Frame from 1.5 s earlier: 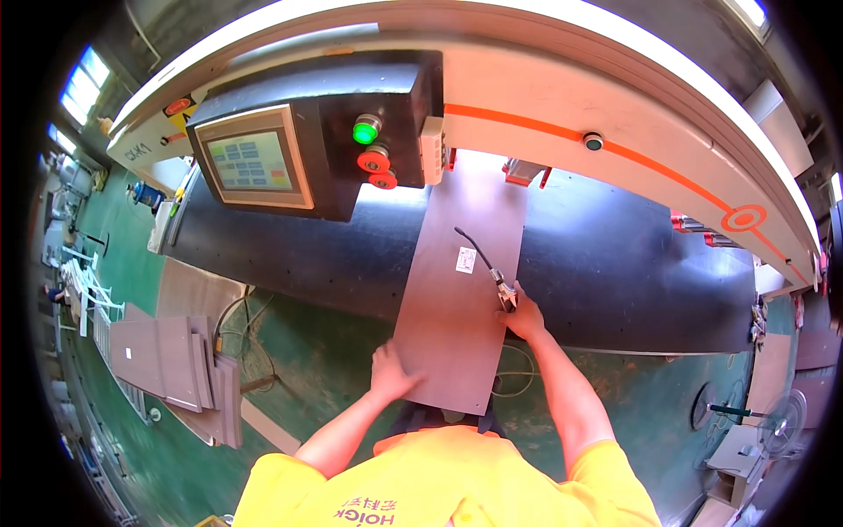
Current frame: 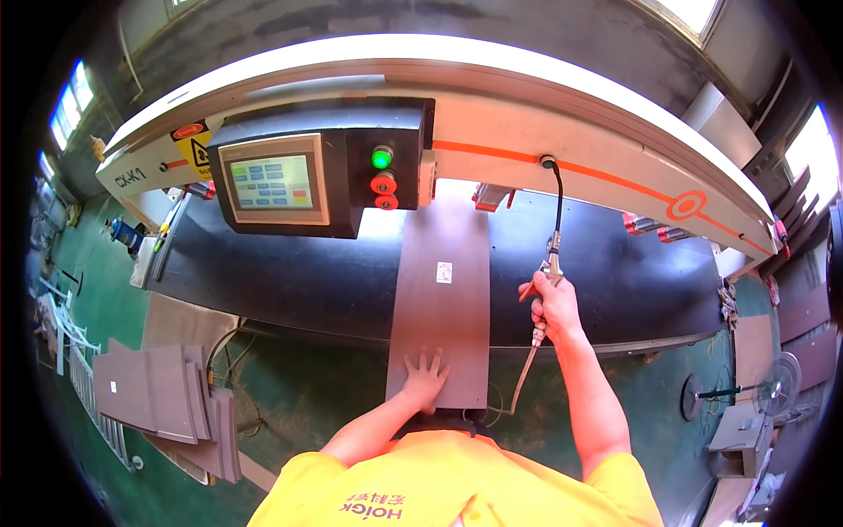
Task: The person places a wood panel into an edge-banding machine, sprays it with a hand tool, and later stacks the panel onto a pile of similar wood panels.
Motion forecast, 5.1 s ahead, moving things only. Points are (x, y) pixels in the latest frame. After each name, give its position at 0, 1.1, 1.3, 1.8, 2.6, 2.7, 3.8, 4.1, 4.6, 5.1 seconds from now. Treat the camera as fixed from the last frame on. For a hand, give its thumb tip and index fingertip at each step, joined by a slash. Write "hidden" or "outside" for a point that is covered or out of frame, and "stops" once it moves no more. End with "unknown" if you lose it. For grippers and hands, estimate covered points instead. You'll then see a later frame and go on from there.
air blow gun with long black nozzle: (552, 267) (561, 430) (551, 440) (513, 435) (577, 430) (577, 429) (480, 407) (493, 412) (524, 414) (512, 427)
left hand: (432, 408)/(448, 367) (404, 405)/(412, 372) (389, 403)/(391, 373) (388, 402)/(391, 375) (413, 373)/(406, 371) (413, 374)/(407, 371) (413, 379)/(405, 381) (414, 379)/(407, 381) (407, 381)/(406, 381) (406, 373)/(407, 372)
right hand: (541, 271)/(533, 287) (554, 440)/(568, 439) (550, 452)/(562, 450) (512, 449)/(525, 446) (580, 415)/(566, 428) (584, 417)/(569, 429) (480, 409)/(488, 424) (493, 410)/(495, 427) (529, 416)/(516, 432) (517, 429)/(506, 445)

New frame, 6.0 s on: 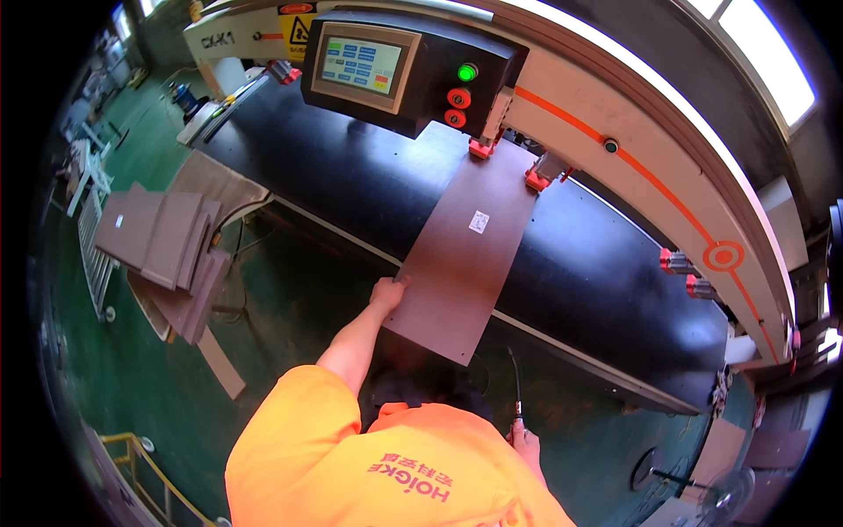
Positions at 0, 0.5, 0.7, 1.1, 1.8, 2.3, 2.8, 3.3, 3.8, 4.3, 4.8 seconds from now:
air blow gun with long black nozzle: (519, 423) (542, 363) (510, 398) (419, 478) outside outside outside outside outside outside outside
brown wood panel with white label: (468, 248) (421, 336) (402, 385) (399, 521) outside outside outside outside outside outside outside
left hand: (409, 278)/(403, 287) (375, 395)/(367, 398) (353, 454)/(343, 456) outside outside outside outside outside outside outside outside
right hand: (520, 422)/(513, 435) (533, 358)/(528, 369) (499, 354)/(499, 366) (401, 477)/(410, 484) outside outside outside outside outside outside outside

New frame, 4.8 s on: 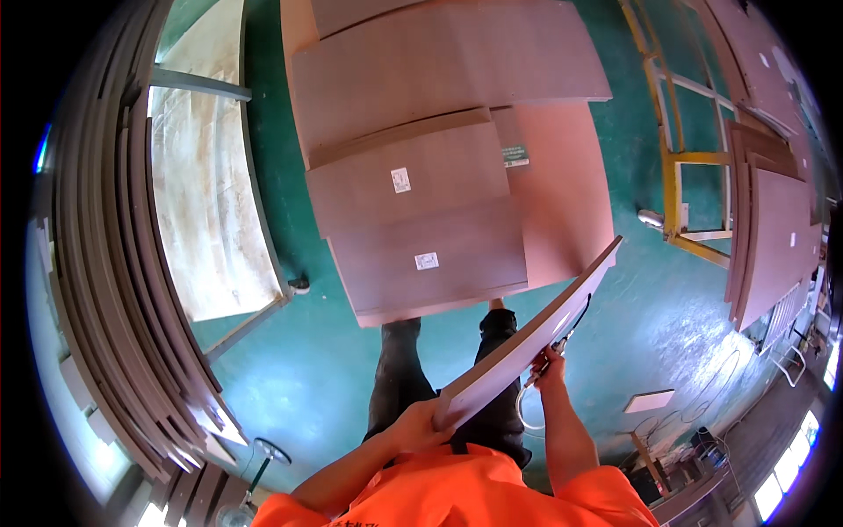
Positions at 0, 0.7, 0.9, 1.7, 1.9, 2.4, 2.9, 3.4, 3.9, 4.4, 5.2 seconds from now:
air blow gun with long black nozzle: (557, 349) (621, 388) (698, 371) (633, 314) (574, 203) (545, 145) (544, 140) (546, 140) (590, 242) (577, 253) (701, 396)
brown wood panel with white label: (533, 340) (646, 279) (664, 274) (771, 262) stops
stack of short brown wood panels: (407, 178) (407, 178) (407, 178) (407, 178) (407, 178) (410, 178) (412, 168) (413, 167) (427, 259) (441, 276) (446, 284)
left hand: (457, 430)/(450, 419) (309, 419)/(317, 363) (404, 348)/(413, 323) (440, 214)/(433, 205) (321, 214)/(302, 219) (326, 188)/(327, 199) (327, 188)/(315, 200) (322, 193)/(316, 198) (323, 285)/(317, 270) (351, 283)/(316, 271) (437, 227)/(426, 216)
right hand: (551, 346)/(548, 354) (595, 388)/(604, 379) (675, 366)/(676, 367) (624, 304)/(618, 307) (570, 199)/(568, 208) (535, 152)/(533, 159) (532, 146)/(537, 161) (533, 145)/(539, 152) (568, 251)/(570, 233) (553, 263)/(564, 248) (706, 384)/(694, 381)

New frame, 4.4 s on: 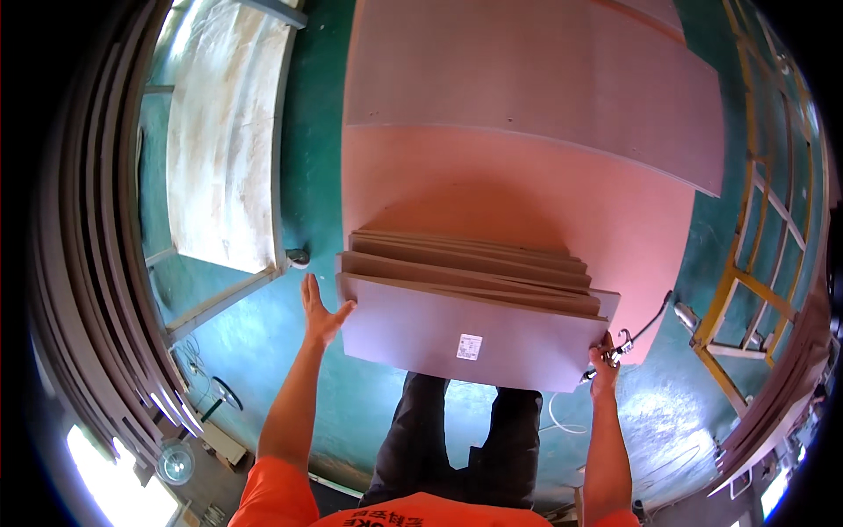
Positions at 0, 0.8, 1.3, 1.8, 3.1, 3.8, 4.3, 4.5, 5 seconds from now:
air blow gun with long black nozzle: (619, 349) (663, 520) (708, 501) (679, 501) (597, 266) (609, 462) outside outside outside
brown wood panel with white label: (776, 435) (776, 435) (773, 427) (762, 432) (506, 197) (540, 190) (540, 190) (540, 190) hidden
left hand: (359, 302)/(319, 271) (485, 271)/(474, 249) (492, 281)/(483, 252) (678, 449)/(684, 416) (369, 198)/(355, 198) (405, 421)/(394, 410) (492, 383)/(481, 364) (581, 406)/(578, 387) (563, 516)/(572, 501)
right hand: (592, 352)/(607, 334) (672, 511)/(664, 505) (720, 490)/(715, 483) (673, 485)/(664, 477) (584, 262)/(583, 267) (602, 466)/(591, 478) outside outside outside

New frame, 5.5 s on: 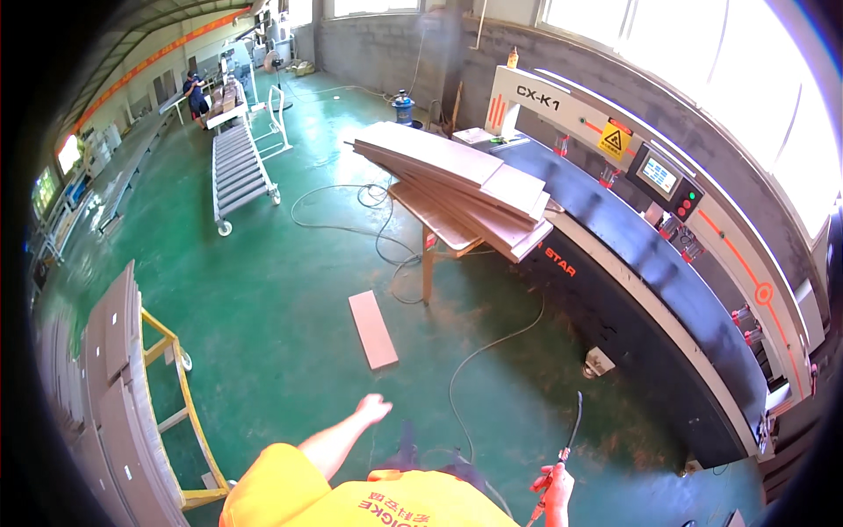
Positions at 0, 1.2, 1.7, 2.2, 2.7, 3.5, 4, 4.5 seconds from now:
air blow gun with long black nozzle: (560, 464) (576, 255) (642, 312) (665, 333) (665, 333) (717, 272) (709, 301) (691, 351)
brown wood panel with white label: (432, 152) (454, 163) (514, 223) (652, 278) (665, 278) stops
left hand: (396, 407)/(386, 406) (465, 204)/(459, 207) (498, 238)/(493, 250) (621, 280)/(616, 290) (641, 315)/(649, 303) (639, 310)/(650, 303) (640, 311)/(651, 303) (631, 300)/(637, 288)
right hand: (564, 465)/(547, 473) (578, 253)/(574, 268) (647, 308)/(639, 320) (665, 331)/(659, 334) (661, 329)/(662, 328) (719, 270)/(712, 277) (711, 299)/(705, 308) (693, 350)/(688, 359)

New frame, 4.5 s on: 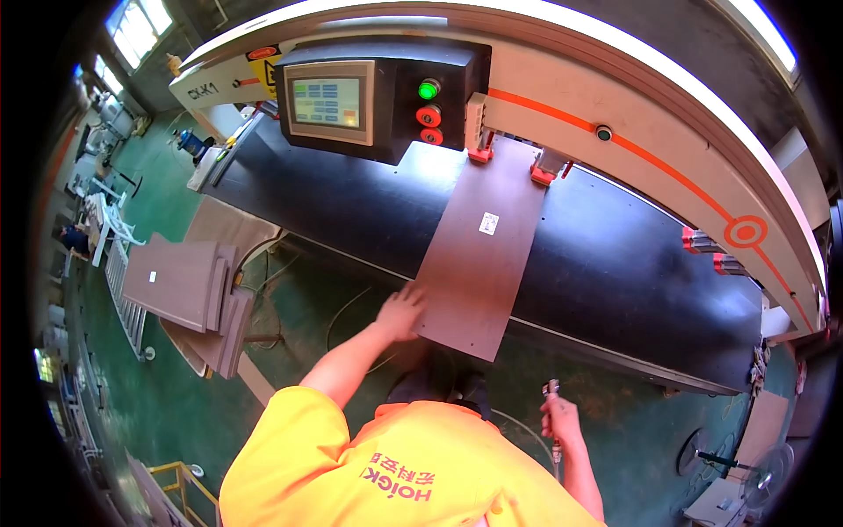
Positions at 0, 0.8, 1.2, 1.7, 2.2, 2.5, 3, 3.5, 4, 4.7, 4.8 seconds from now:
air blow gun with long black nozzle: (552, 395) (471, 367) (425, 377) (421, 383) (430, 392) (428, 392) (435, 393) (467, 391) (505, 384) (534, 393) (540, 397)
left hand: (413, 333)/(423, 302) (369, 407)/(361, 395) (329, 415)/(324, 411) (327, 412)/(324, 408) (326, 409)/(323, 404) (328, 411)/(325, 405) (332, 413)/(328, 407) (333, 413)/(330, 408) (363, 381)/(359, 377) (414, 307)/(400, 306) (421, 304)/(410, 303)
right hand: (553, 395)/(544, 411) (476, 365)/(472, 382) (427, 381)/(428, 392) (410, 387)/(419, 370) (428, 373)/(429, 378) (429, 374)/(430, 375) (441, 374)/(435, 380) (475, 376)/(461, 387) (511, 378)/(497, 388) (539, 395)/(534, 408) (541, 400)/(535, 414)

